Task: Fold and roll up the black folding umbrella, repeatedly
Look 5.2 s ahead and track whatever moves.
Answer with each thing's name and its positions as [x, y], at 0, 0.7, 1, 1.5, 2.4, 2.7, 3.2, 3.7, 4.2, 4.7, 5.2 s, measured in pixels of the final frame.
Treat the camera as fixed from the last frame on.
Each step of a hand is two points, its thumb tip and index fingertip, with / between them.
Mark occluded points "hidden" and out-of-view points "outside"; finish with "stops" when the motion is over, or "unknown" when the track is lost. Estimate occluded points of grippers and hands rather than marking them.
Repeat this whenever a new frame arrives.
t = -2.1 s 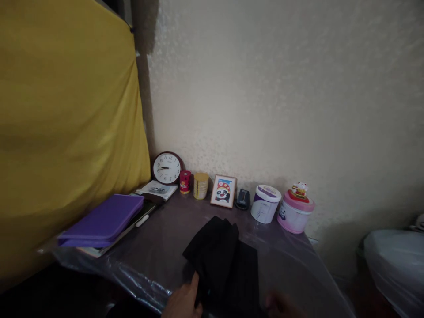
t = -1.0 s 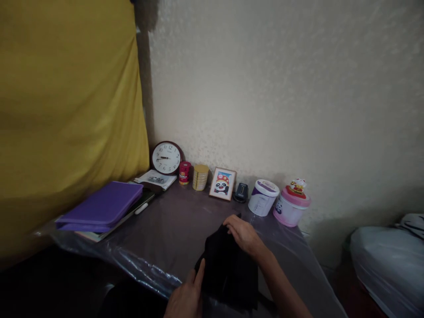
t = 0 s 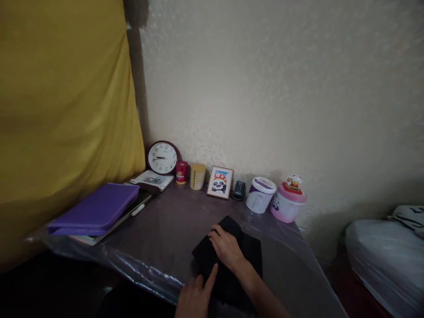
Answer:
black folding umbrella: [225, 264] [225, 265] [225, 265] [226, 265] [223, 251] [222, 251] [222, 254] [223, 251] [223, 247] [223, 257] [223, 258]
left hand: [198, 295]/[215, 266] [205, 300]/[212, 262] [208, 300]/[212, 262] [208, 296]/[208, 259] [209, 285]/[202, 256] [209, 286]/[203, 256] [210, 288]/[203, 263] [212, 288]/[217, 269] [205, 293]/[214, 262] stops
right hand: [213, 239]/[209, 239] [223, 230]/[219, 230] [228, 221]/[225, 223] [234, 228]/[233, 224] [244, 268]/[247, 258] [229, 249]/[230, 236] [205, 250]/[212, 234] [202, 249]/[197, 252] [215, 255]/[207, 254] [216, 226]/[212, 228] [220, 231]/[215, 228]

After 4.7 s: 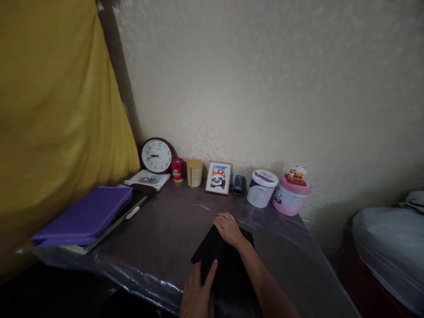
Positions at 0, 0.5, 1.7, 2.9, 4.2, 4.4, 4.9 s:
left hand: [204, 295]/[212, 262] [204, 294]/[214, 263] [205, 292]/[208, 258] [203, 298]/[211, 268] [205, 291]/[204, 263] [206, 290]/[204, 263] [205, 287]/[200, 260]
right hand: [215, 225]/[211, 227] [219, 231]/[214, 228] [237, 257]/[242, 243] [205, 251]/[207, 232] [236, 219]/[234, 214] [251, 238]/[247, 234] [236, 252]/[229, 250]

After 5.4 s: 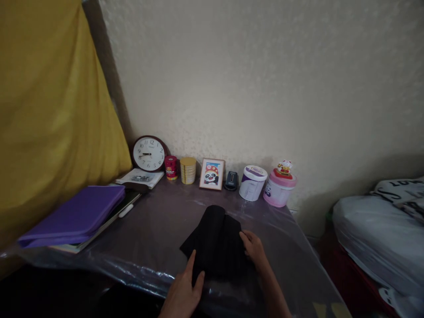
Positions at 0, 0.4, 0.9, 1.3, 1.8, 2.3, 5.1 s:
left hand: [200, 269]/[194, 249] [200, 270]/[194, 250] [201, 273]/[194, 251] [201, 274]/[194, 252] [200, 277]/[193, 251] [199, 280]/[199, 247] [203, 273]/[194, 258]
right hand: [242, 233]/[240, 233] [237, 234]/[235, 234] [223, 220]/[224, 214] [205, 220]/[210, 211] [204, 223]/[207, 217] [201, 233]/[195, 230] [253, 241]/[246, 238]

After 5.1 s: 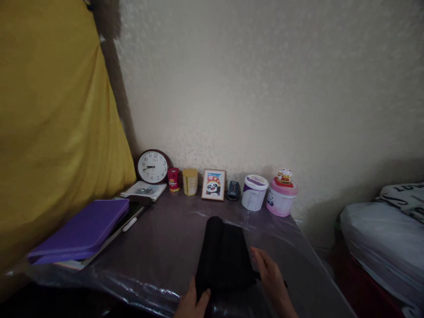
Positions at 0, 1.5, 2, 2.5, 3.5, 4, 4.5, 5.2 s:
left hand: [207, 289]/[197, 273] [205, 288]/[198, 269] [204, 290]/[202, 272] [203, 297]/[209, 274] [203, 291]/[201, 258] stops
right hand: [256, 253]/[249, 250] [205, 253]/[206, 239] [202, 256]/[202, 245] [197, 262]/[193, 262] [212, 223]/[207, 223] [247, 235]/[244, 235] [244, 260]/[244, 256] [225, 254]/[225, 240]

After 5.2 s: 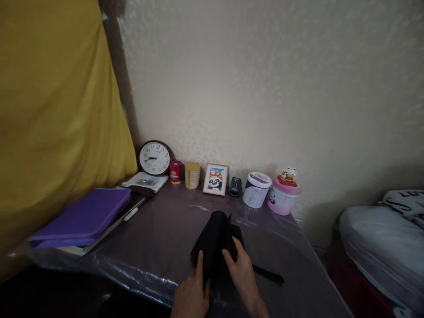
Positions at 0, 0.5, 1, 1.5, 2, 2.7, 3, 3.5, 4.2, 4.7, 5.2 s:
right hand: [226, 249]/[227, 235] [205, 247]/[205, 232] [200, 248]/[198, 240] [196, 249]/[192, 253] [197, 252]/[192, 256] [210, 238]/[204, 234] [213, 219]/[208, 217] [240, 228]/[238, 225] [231, 252]/[230, 243] [208, 242]/[211, 229] [203, 247]/[202, 237]

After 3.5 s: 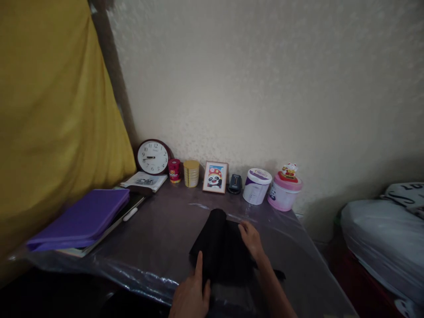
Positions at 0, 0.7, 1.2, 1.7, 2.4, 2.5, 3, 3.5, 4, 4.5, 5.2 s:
black folding umbrella: [217, 248] [215, 246] [213, 246] [214, 246] [215, 244] [215, 243] [215, 245] [215, 247] [212, 246] [210, 243] [209, 244]
left hand: [205, 279]/[199, 252] [205, 278]/[199, 251] [205, 279]/[199, 253] [204, 279]/[198, 253] [207, 279]/[200, 247] [207, 280]/[201, 248] [204, 278]/[197, 252] [204, 276]/[197, 251] [202, 271]/[196, 250] [201, 269]/[195, 250] [201, 273]/[194, 252]
right hand: [241, 225]/[239, 222] [231, 250]/[231, 241] [208, 241]/[212, 227] [203, 246]/[202, 236] [201, 261]/[197, 266] [200, 263]/[197, 269] [208, 236]/[201, 234] [228, 215]/[226, 211] [236, 238]/[233, 238] [225, 239]/[224, 233] [212, 236]/[214, 226]

